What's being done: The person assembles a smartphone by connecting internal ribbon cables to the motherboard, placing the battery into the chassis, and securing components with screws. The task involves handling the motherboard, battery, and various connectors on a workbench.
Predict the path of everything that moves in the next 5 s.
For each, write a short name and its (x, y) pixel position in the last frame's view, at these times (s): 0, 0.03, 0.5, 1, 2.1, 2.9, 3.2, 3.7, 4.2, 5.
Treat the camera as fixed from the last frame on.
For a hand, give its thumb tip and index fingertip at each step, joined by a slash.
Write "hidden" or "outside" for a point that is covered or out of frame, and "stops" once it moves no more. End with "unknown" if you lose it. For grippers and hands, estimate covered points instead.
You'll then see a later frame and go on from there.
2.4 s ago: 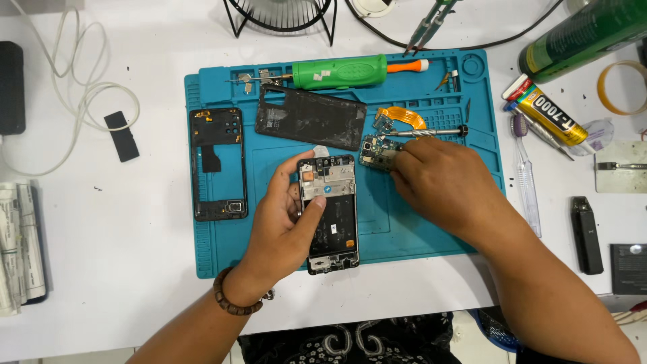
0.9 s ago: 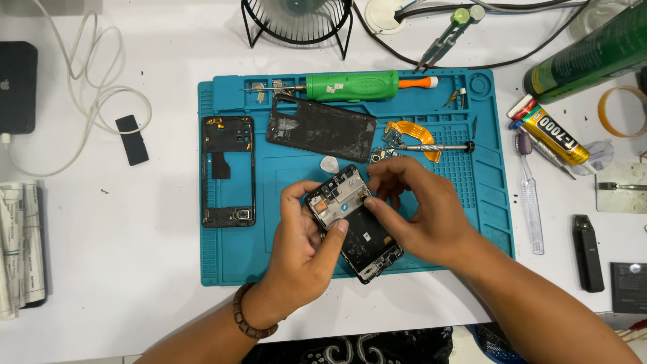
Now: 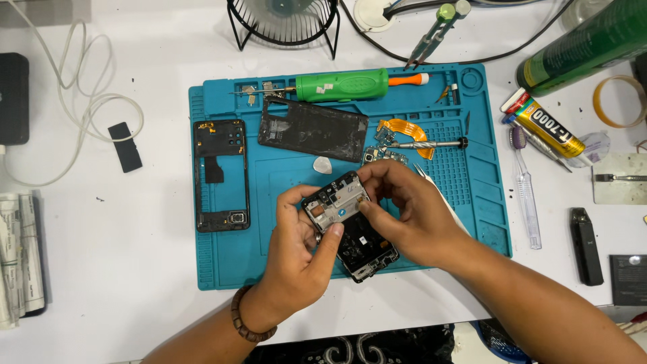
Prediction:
open smartphone chassis: (351, 226) (351, 227) (345, 234) (338, 231) (338, 227) (354, 229) stops
green motherboard: (384, 158) (384, 158) (384, 158) (384, 158) (387, 165) (358, 194) (356, 195) (354, 196) (353, 199) (352, 202)
left hand: (338, 228)/(322, 194) (339, 227)/(323, 194) (331, 217)/(320, 180) (326, 216)/(315, 172) (327, 213)/(311, 164) (340, 227)/(329, 168) (338, 226)/(331, 170) (340, 221)/(330, 172) (340, 223)/(335, 178) (340, 223)/(338, 180)
right hand: (363, 203)/(356, 181) (363, 203)/(356, 182) (377, 206)/(352, 196) (363, 198)/(360, 197) (395, 185)/(410, 156) (383, 193)/(380, 179) (379, 195)/(376, 179) (376, 195)/(376, 180) (373, 195)/(383, 184) (372, 197)/(384, 180)

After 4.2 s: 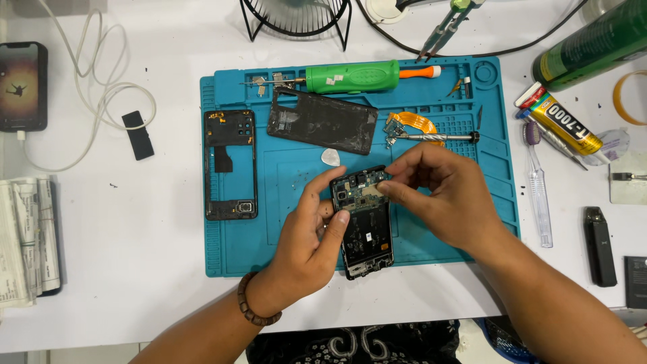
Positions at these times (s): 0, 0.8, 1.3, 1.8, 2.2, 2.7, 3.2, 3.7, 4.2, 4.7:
open smartphone chassis: (362, 222) (362, 224) (362, 228) (359, 230) (356, 231) (348, 240) (347, 238) (332, 231) stops
green motherboard: (360, 190) (359, 193) (361, 195) (361, 200) (358, 203) (349, 217) (349, 216) (326, 203) (320, 201) (319, 201)
left hand: (346, 214)/(342, 169) (346, 214)/(346, 171) (345, 216)/(347, 175) (351, 216)/(346, 177) (349, 212)/(344, 180) (347, 212)/(348, 211) (349, 211)/(346, 211) (327, 199)/(322, 194) (323, 196)/(320, 189) (327, 199)/(316, 174)
right hand: (380, 186)/(390, 176) (379, 188)/(392, 172) (377, 189)/(384, 164) (378, 193)/(378, 191) (379, 195)/(375, 194) (370, 211)/(364, 207) (370, 209)/(361, 203) (364, 211)/(362, 199) (358, 212)/(355, 204) (357, 210)/(348, 205)

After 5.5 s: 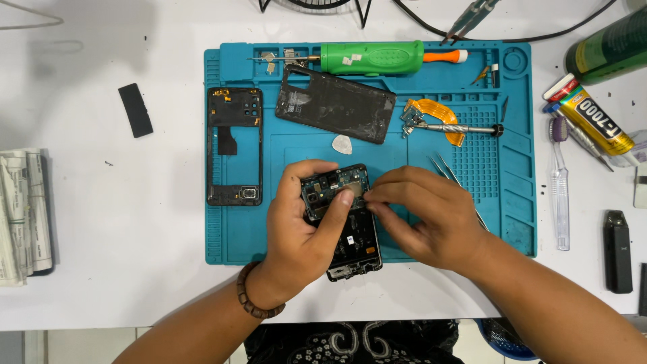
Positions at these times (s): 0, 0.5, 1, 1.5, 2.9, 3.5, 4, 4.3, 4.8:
green motherboard: (336, 192) (335, 198) (335, 204) (337, 208) stops
left hand: (342, 192)/(334, 166) (354, 207)/(334, 175) (356, 215)/(331, 178) (360, 220)/(336, 180) (358, 223)/(336, 189) stops
right hand: (371, 200)/(364, 199) (374, 212)/(371, 205) (378, 222)/(375, 215) (377, 229)/(379, 221) (381, 235)/(377, 224) stops

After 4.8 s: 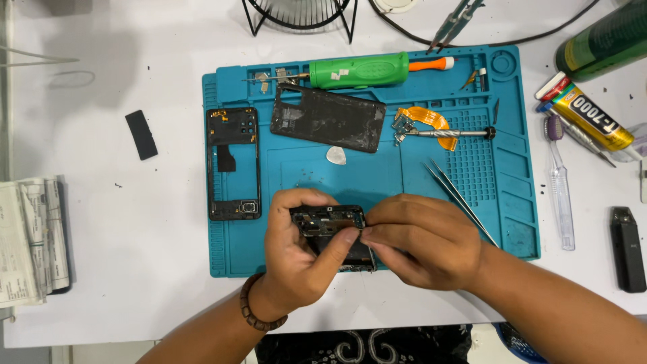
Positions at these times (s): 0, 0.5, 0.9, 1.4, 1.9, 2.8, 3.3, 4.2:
green motherboard: (329, 221) (328, 224) (333, 225) (334, 232) stops
left hand: (348, 232)/(325, 203) (348, 235)/(324, 208) (349, 233)/(332, 206) (350, 241)/(340, 213) stops
right hand: (371, 243)/(369, 233) (373, 243)/(367, 234) (371, 246)/(367, 236) (376, 250)/(366, 242) stops

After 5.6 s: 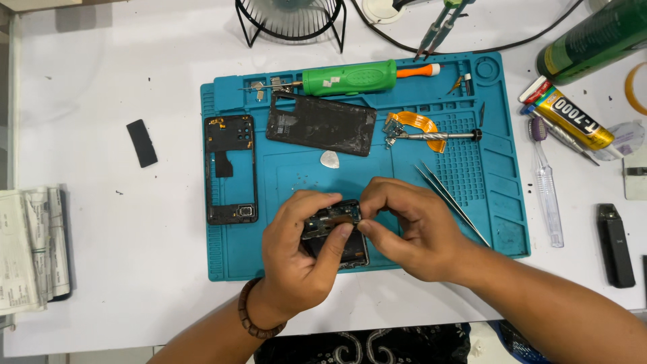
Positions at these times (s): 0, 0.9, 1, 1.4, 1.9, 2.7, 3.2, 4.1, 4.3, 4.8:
open smartphone chassis: (335, 235) (341, 227) (340, 226) (342, 230) (343, 237) (345, 244) (346, 234) (358, 199) (358, 199) (364, 196)
green motherboard: (331, 219) (331, 206) (333, 196) (338, 200) (338, 205) (342, 208) (337, 195) (326, 188) (326, 188) (325, 194)
orange ribbon cable: (421, 122) (421, 122) (421, 122) (421, 122) (421, 122) (410, 120) (431, 116) (444, 118) stops
left hand: (345, 225)/(337, 200) (336, 215)/(306, 164) (327, 207)/(327, 185) (333, 207)/(336, 182) (335, 212)/(333, 197) (338, 214)/(338, 195) (339, 199)/(336, 182) (333, 174)/(340, 161) (330, 175)/(337, 165) (329, 177)/(339, 164)
right hand: (361, 221)/(366, 225) (363, 210)/(369, 213) (370, 202)/(363, 205) (368, 201)/(367, 205) (364, 203)/(366, 209) (420, 122)/(421, 114) (440, 119)/(442, 110) (382, 179)/(367, 168) (382, 179)/(365, 170) (385, 176)/(372, 157)

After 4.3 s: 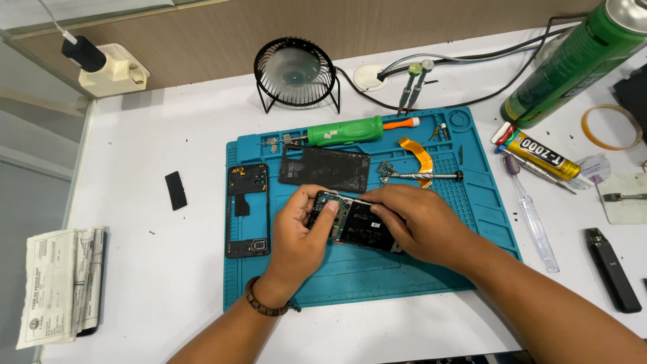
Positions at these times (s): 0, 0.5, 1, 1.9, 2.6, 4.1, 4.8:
open smartphone chassis: (356, 222) (360, 219) (361, 220) (362, 224) (354, 229) (359, 226) (358, 242)
green motherboard: (329, 214) (327, 218) (326, 220) (331, 229) (323, 233) (349, 261) (354, 279)
small charging circuit board: (386, 170) (386, 170) (386, 170) (386, 170) (386, 170) (403, 169) (380, 194)
left hand: (332, 203)/(337, 194) (330, 203)/(338, 193) (329, 203)/(340, 199) (337, 211)/(344, 208) (334, 222)/(347, 211) (342, 226)/(350, 202) (352, 233)/(348, 196)
right hand: (374, 203)/(360, 197) (377, 201)/(365, 186) (377, 202)/(367, 197) (380, 201)/(366, 193) (395, 167)/(395, 155) (405, 173)/(400, 151) (383, 193)/(380, 185)

